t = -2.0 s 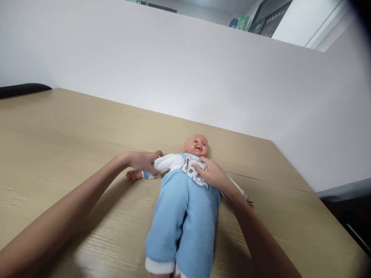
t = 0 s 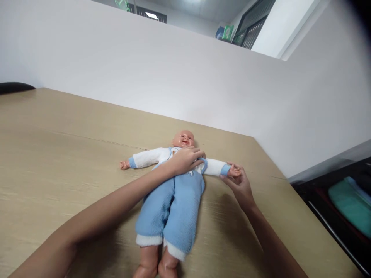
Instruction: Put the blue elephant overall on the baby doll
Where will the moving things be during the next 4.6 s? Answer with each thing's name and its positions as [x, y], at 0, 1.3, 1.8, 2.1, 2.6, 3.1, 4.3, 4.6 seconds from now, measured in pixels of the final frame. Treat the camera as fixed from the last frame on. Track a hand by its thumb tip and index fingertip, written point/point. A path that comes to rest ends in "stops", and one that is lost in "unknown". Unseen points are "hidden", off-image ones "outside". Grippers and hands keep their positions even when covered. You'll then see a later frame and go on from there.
left hand: [204, 162]/[203, 161] [199, 159]/[191, 160] [194, 154]/[195, 152] [191, 152]/[194, 149] [192, 155]/[195, 153] [195, 154]/[193, 152] [155, 168]/[155, 173] [156, 170]/[155, 176]

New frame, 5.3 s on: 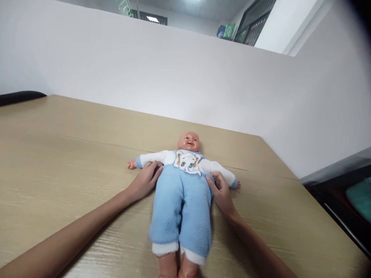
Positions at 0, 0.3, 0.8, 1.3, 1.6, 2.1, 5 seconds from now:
blue elephant overall: [183, 201] [184, 202] [182, 203] [182, 203] [182, 202] [179, 202] [131, 183]
left hand: [163, 168]/[163, 171] [165, 170]/[166, 174] [165, 167]/[165, 172] [173, 167]/[178, 165] [213, 178]/[216, 165] [211, 174]/[214, 165] unknown
right hand: [208, 177]/[210, 179] [209, 178]/[208, 179] [206, 177]/[206, 179] [224, 183]/[228, 172] [226, 184]/[230, 173] [217, 188]/[225, 170] [173, 171]/[172, 170]

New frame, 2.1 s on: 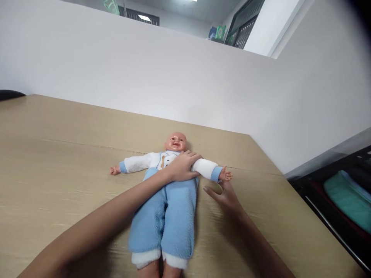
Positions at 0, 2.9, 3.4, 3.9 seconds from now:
baby doll in white shirt: [172, 168] hidden hidden [155, 156]
blue elephant overall: [166, 203] [117, 186] [125, 187] [136, 188]
right hand: [205, 187]/[213, 169] [161, 172]/[161, 171] [169, 179]/[170, 173] [198, 194]/[205, 201]

